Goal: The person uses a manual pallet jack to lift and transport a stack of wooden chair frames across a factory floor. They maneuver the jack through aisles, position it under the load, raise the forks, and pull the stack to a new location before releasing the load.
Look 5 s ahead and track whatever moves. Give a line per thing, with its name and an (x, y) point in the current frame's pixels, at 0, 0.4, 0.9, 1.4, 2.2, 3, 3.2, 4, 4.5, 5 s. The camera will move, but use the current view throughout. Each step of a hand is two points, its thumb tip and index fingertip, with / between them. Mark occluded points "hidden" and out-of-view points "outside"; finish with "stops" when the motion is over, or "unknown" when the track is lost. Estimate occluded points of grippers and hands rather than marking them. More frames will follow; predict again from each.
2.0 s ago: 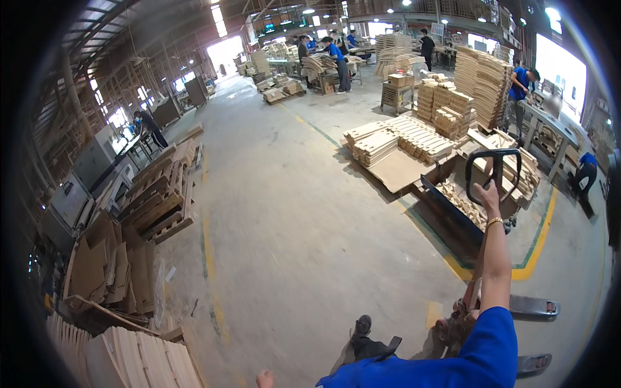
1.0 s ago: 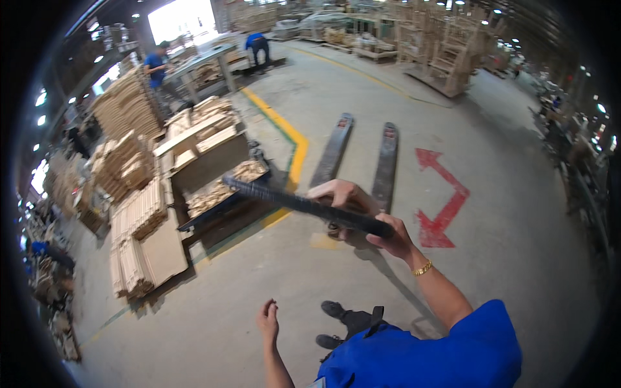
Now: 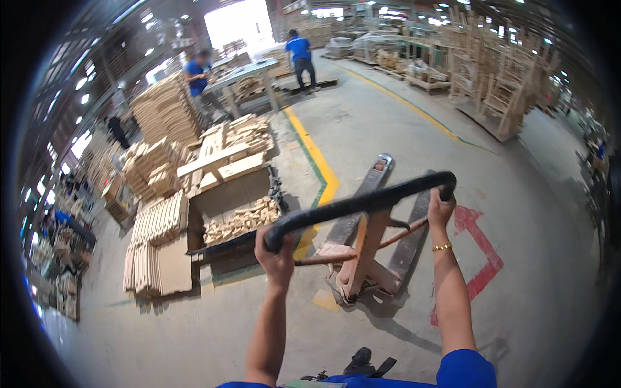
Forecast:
orange manual pallet jack: (359, 262) (351, 229) (309, 198) (289, 161) (303, 118) (286, 105) (288, 94) (316, 79) (339, 79) (365, 85)
left hand: (288, 233)/(280, 232) (242, 213)/(237, 216) (228, 159)/(225, 160) (246, 114)/(241, 117) (264, 93)/(263, 95) (268, 78)/(267, 79) (271, 73)/(268, 74) (302, 63)/(301, 63) (339, 60)/(340, 61) (368, 62)/(370, 61)
right hand: (434, 187)/(435, 192) (377, 154)/(379, 157) (351, 131)/(351, 134) (343, 106)/(342, 111) (334, 78)/(334, 81) (322, 67)/(322, 69) (321, 64)/(321, 66) (329, 64)/(330, 65) (347, 64)/(347, 65) (369, 66)/(372, 67)

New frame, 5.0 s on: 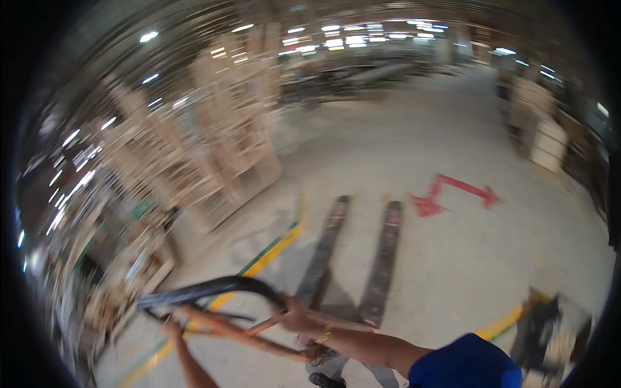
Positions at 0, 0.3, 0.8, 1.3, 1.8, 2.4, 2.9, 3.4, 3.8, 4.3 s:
orange manual pallet jack: (330, 325) (298, 293) (299, 225) (316, 184) (328, 148) (344, 129) (352, 113) (375, 106) (390, 97) (411, 93)
left hand: (172, 314)/(167, 306) (166, 253)/(173, 260) (197, 194)/(199, 192) (230, 155)/(233, 155) (273, 130)/(275, 130) (288, 109)/(287, 110) (319, 94)/(317, 95) (348, 86)/(348, 88) (373, 81)/(373, 82) (400, 79)/(400, 80)
right hand: (267, 306)/(270, 295) (250, 241)/(253, 236) (256, 172)/(263, 159) (283, 135)/(287, 128) (317, 118)/(321, 113) (332, 100)/(335, 96) (342, 94)/(344, 92) (371, 86)/(373, 84) (394, 83)/(396, 81) (422, 82)/(423, 81)

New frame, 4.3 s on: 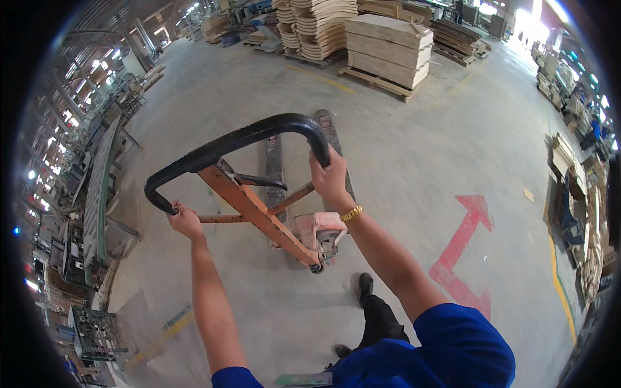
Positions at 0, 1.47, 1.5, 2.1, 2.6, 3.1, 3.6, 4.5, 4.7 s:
orange manual pallet jack: (310, 233) (281, 64) (280, 62) (255, 55) (237, 60) (230, 57) (234, 53) (247, 38) (246, 36)
left hand: (178, 203)/(177, 200) (226, 63)/(225, 65) (228, 62)/(227, 64) (229, 56)/(227, 58) (182, 71)/(181, 72) (186, 62)/(187, 63) (205, 49)/(206, 50) (249, 28)/(251, 28) (242, 31)/(244, 31)
right hand: (314, 151)/(312, 144) (287, 38)/(288, 37) (289, 36)/(289, 35) (262, 33)/(263, 34) (221, 46)/(221, 45) (218, 44)/(218, 43) (222, 40)/(223, 39) (255, 26)/(256, 26) (251, 31)/(252, 31)

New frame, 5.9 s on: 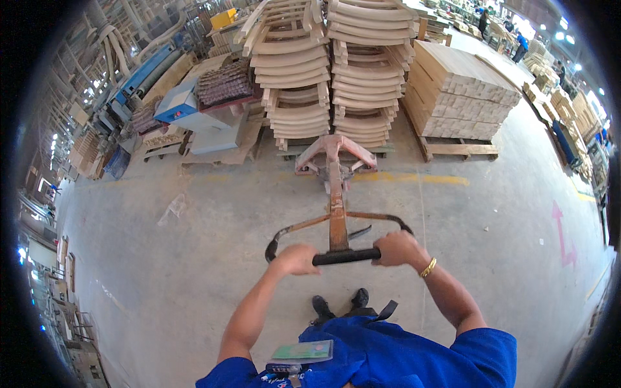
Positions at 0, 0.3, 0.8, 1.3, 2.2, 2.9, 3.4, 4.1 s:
orange manual pallet jack: (335, 165) (336, 163) (348, 161) (347, 162) (345, 166) (345, 165) (355, 177) (343, 168)
pallet stacked with wooden chair frames: (328, 73) (329, 68) (341, 63) (341, 59) (339, 65) (339, 63) (353, 60) (335, 62)
left hand: (319, 273)/(313, 262) (333, 309)/(327, 301) (318, 275)/(312, 265) (299, 268)/(295, 255) (315, 297)/(304, 289) (325, 308)/(317, 304) (288, 156)/(270, 175) (303, 260)/(300, 261)
right hand: (376, 263)/(385, 253) (377, 300)/(380, 296) (379, 263)/(384, 256) (372, 256)/(377, 243) (369, 281)/(371, 277) (371, 302)/(379, 304) (370, 152)/(383, 159) (372, 249)/(380, 249)

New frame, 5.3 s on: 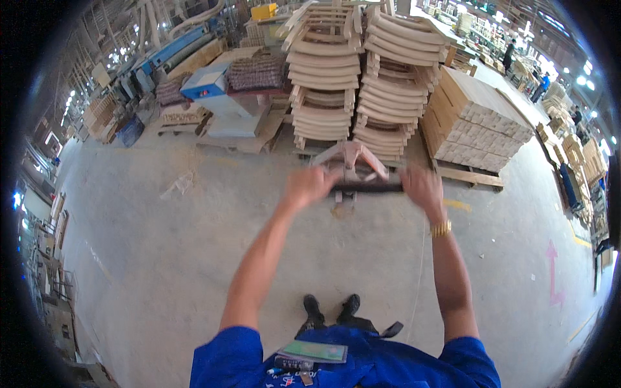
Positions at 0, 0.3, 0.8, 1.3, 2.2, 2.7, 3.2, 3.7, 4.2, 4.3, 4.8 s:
orange manual pallet jack: (347, 170) (354, 163) (375, 176) (359, 166) (385, 199) (386, 207) (397, 221) (386, 227) (409, 227) (397, 229) (429, 220)
pallet stacked with wooden chair frames: (359, 82) (360, 65) (384, 72) (367, 64) (399, 92) (399, 104) (418, 125) (402, 124) (435, 115) (416, 106) (450, 109)
left hand: (340, 175)/(319, 186) (333, 303)/(319, 305) (331, 160)/(312, 172) (328, 297)/(330, 293) (341, 267)/(326, 270) (354, 274)/(337, 278) (353, 274)/(338, 278) (354, 283)/(339, 286) (356, 293)/(336, 291) (347, 297)/(328, 297) (384, 293)/(365, 301)
right hand: (401, 171)/(409, 177) (374, 298)/(381, 305) (392, 170)/(396, 169) (370, 290)/(365, 285) (391, 270)/(392, 274) (400, 273)/(406, 279) (401, 273)/(399, 269) (403, 284)/(406, 285) (407, 291)/(411, 293) (399, 297)/(403, 300) (440, 282)/(438, 283)

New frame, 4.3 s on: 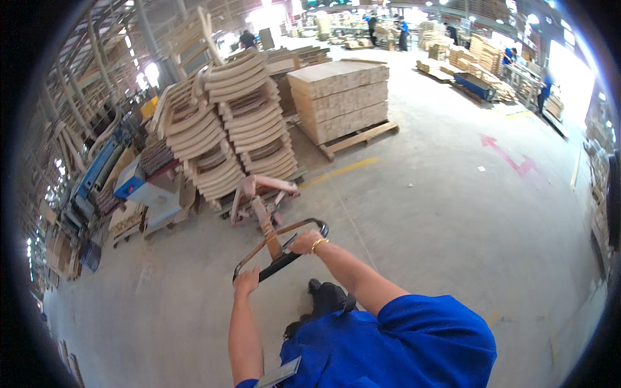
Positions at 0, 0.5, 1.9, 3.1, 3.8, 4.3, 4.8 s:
orange manual pallet jack: (262, 202) (288, 184) (268, 168) (278, 166) (286, 189) (308, 191) (327, 192)
pallet stacked with wooden chair frames: (223, 124) (252, 108) (235, 104) (240, 99) (239, 107) (261, 104) (283, 111)
left hand: (257, 266)/(252, 277) (287, 254)/(283, 269) (285, 228)/(283, 250) (321, 266)/(320, 270) (359, 297)/(355, 308) (254, 214)/(262, 234) (341, 262)/(340, 280)
right hand: (291, 248)/(303, 251) (322, 222)/(330, 225) (325, 187)/(335, 190) (362, 220)/(355, 226) (381, 268)/(388, 267) (292, 183)/(308, 187) (367, 226)/(372, 227)

